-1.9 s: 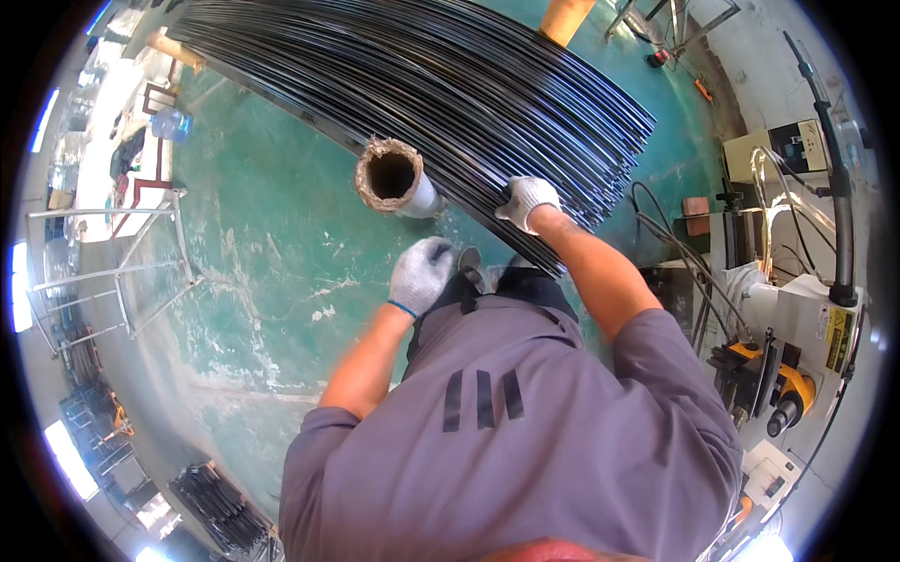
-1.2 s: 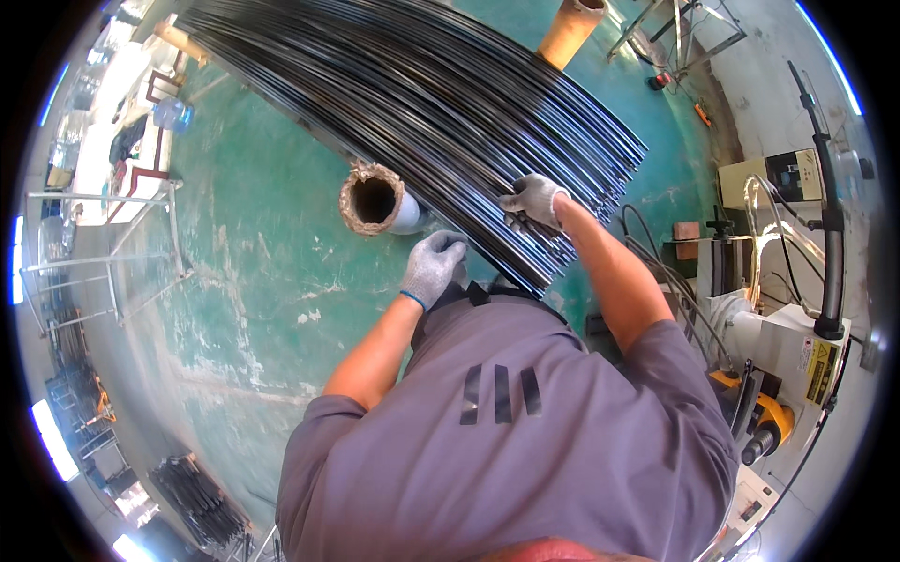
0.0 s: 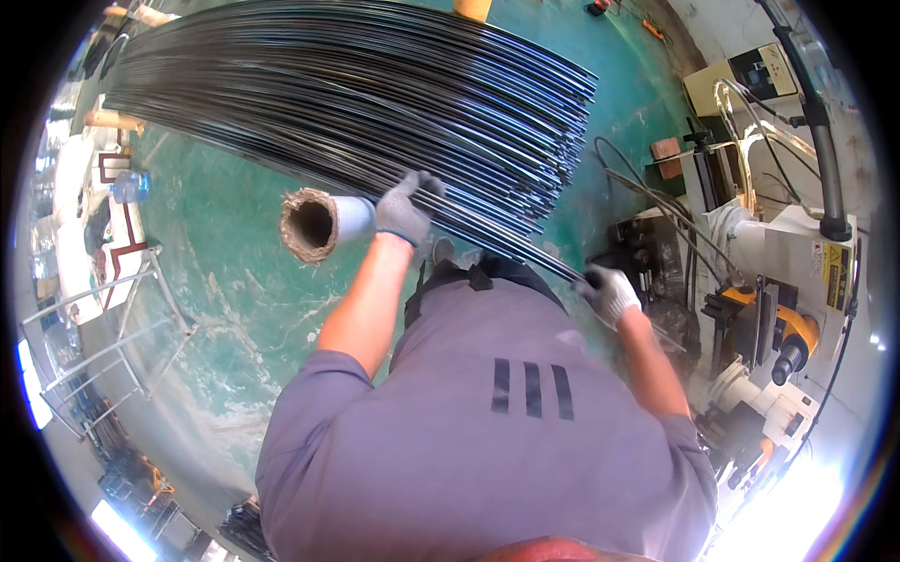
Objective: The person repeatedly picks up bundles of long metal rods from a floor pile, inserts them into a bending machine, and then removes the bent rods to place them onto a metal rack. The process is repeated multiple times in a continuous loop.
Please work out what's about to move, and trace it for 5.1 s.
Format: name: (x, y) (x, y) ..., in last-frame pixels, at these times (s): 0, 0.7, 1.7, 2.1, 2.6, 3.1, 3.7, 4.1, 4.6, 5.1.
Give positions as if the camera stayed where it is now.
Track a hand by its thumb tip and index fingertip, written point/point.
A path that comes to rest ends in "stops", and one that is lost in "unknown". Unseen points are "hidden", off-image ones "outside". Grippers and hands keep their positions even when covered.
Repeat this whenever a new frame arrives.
bundle of long black metal rods: (394, 187) (371, 186) (436, 199) (514, 281) (654, 368) (734, 353) (756, 341) (743, 360) (744, 371) (746, 370)
left hand: (413, 174)/(419, 175) (399, 177)/(399, 177) (407, 160)/(415, 162) (418, 188)/(421, 194) (596, 166)/(602, 163) (780, 261)/(779, 261) (778, 192)/(780, 195) (764, 231)/(759, 242) (759, 210)/(756, 219) (754, 169)/(753, 177)
right hand: (574, 286)/(583, 279) (522, 205)/(521, 201) (609, 297)/(610, 290) (642, 360)/(644, 356) (670, 426)/(675, 425) (707, 440)/(705, 433) (744, 423)/(742, 418) (744, 411)/(738, 407) (745, 421)/(737, 418) (748, 412)/(745, 408)

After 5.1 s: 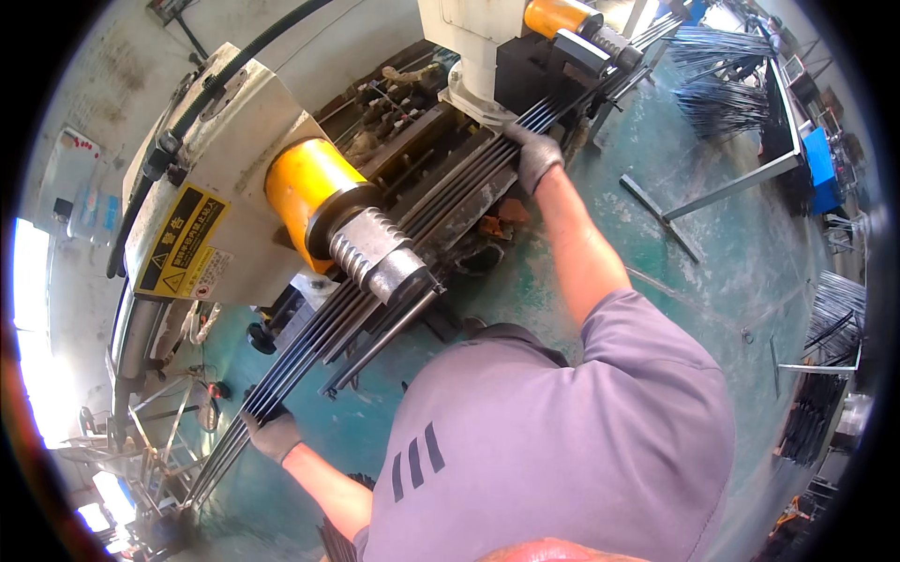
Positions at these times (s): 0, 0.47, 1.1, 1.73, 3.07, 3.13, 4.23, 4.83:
bundle of long black metal rods: (447, 197) (449, 202) (462, 199) (493, 164) (499, 143) stops
left hand: (243, 406)/(248, 390) (256, 405)/(263, 393) (275, 389)/(290, 375) (355, 425)/(360, 425) (378, 406)/(372, 406) (395, 389)/(387, 389) (391, 371)/(386, 361) (308, 384)/(298, 387)
right hand: (506, 123)/(505, 127) (540, 101)/(537, 105) (507, 129)/(508, 131) (552, 97)/(542, 106) (524, 229)/(533, 231) (528, 230)/(532, 232) (553, 180)/(545, 186) (524, 91)/(516, 93)

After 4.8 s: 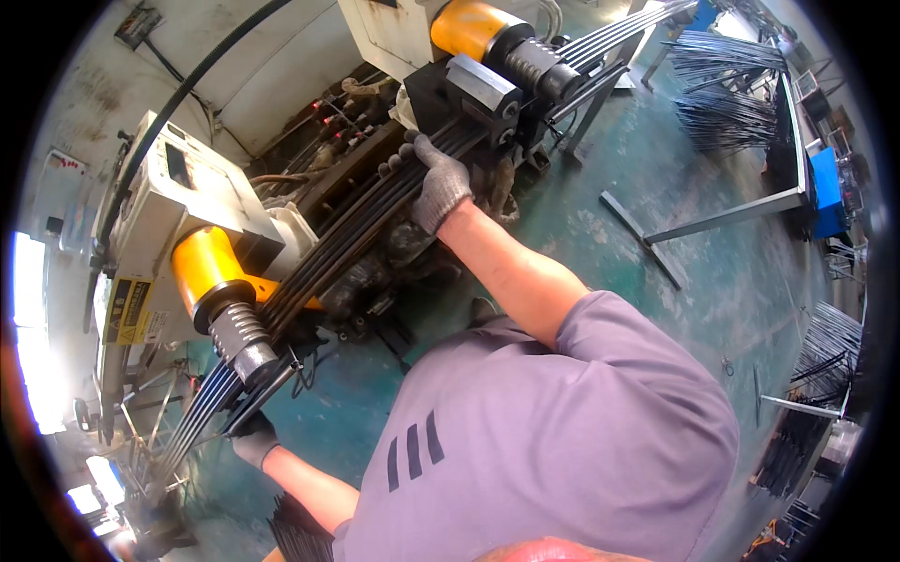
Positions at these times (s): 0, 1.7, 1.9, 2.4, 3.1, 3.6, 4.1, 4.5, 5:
bundle of long black metal rods: (368, 214) (362, 224) (359, 223) (358, 225) (358, 237) (377, 215) (416, 181) (456, 186) (651, 260)
right hand: (421, 137)/(411, 139) (418, 149)/(419, 134) (418, 148)/(419, 133) (418, 148)/(418, 134) (421, 164)/(420, 152) (416, 169)/(420, 156) (412, 174)/(418, 160) (423, 179)/(428, 170) (672, 219)/(668, 222)

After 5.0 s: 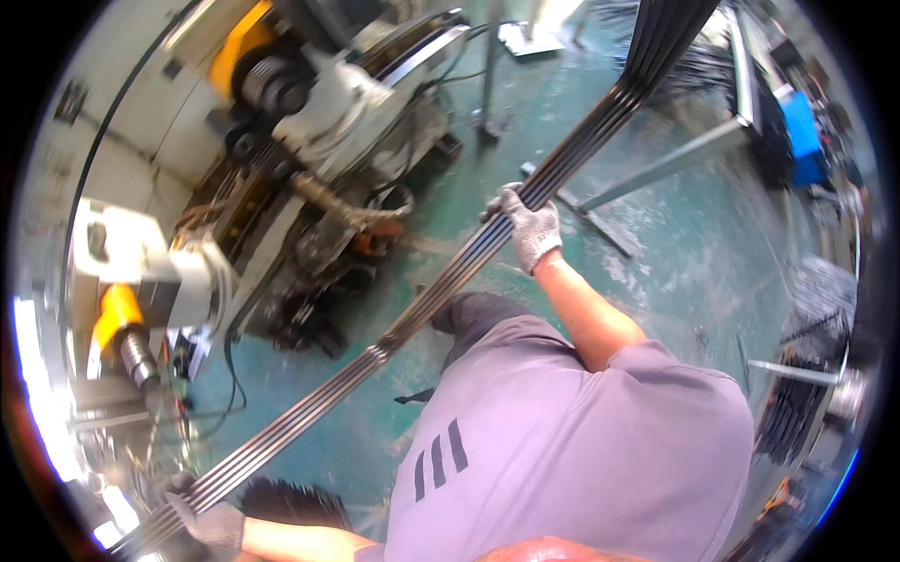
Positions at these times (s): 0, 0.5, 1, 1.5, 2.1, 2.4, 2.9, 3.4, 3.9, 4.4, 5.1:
bundle of long black metal rods: (485, 246) (707, 212) (694, 153) (777, 119) (777, 119) (777, 119) (777, 119) (777, 119) (777, 119) (777, 119) hidden
bunch of bent black metal frames: hidden (832, 320) (832, 320) (832, 320) (832, 320) (832, 320) (832, 320) (832, 320) (832, 320) (832, 320) (840, 358)
left hand: (173, 490)/(171, 472) (463, 322)/(470, 316) (584, 254)/(578, 249) (591, 246)/(581, 241) (631, 264)/(628, 256) (678, 306)/(676, 300) (738, 368)/(733, 363) (782, 355)/(779, 354) (815, 333)/(812, 333) (831, 289)/(825, 286) (856, 329)/(855, 324)
right hand: (507, 190)/(506, 194) (743, 163)/(742, 171) (726, 132)/(730, 140) (734, 126)/(744, 126) (624, 468)/(622, 473) (678, 413)/(675, 418) (728, 419)/(727, 420) (671, 464)/(668, 464) (736, 460)/(734, 460) (757, 452)/(754, 455) (817, 412)/(815, 414)

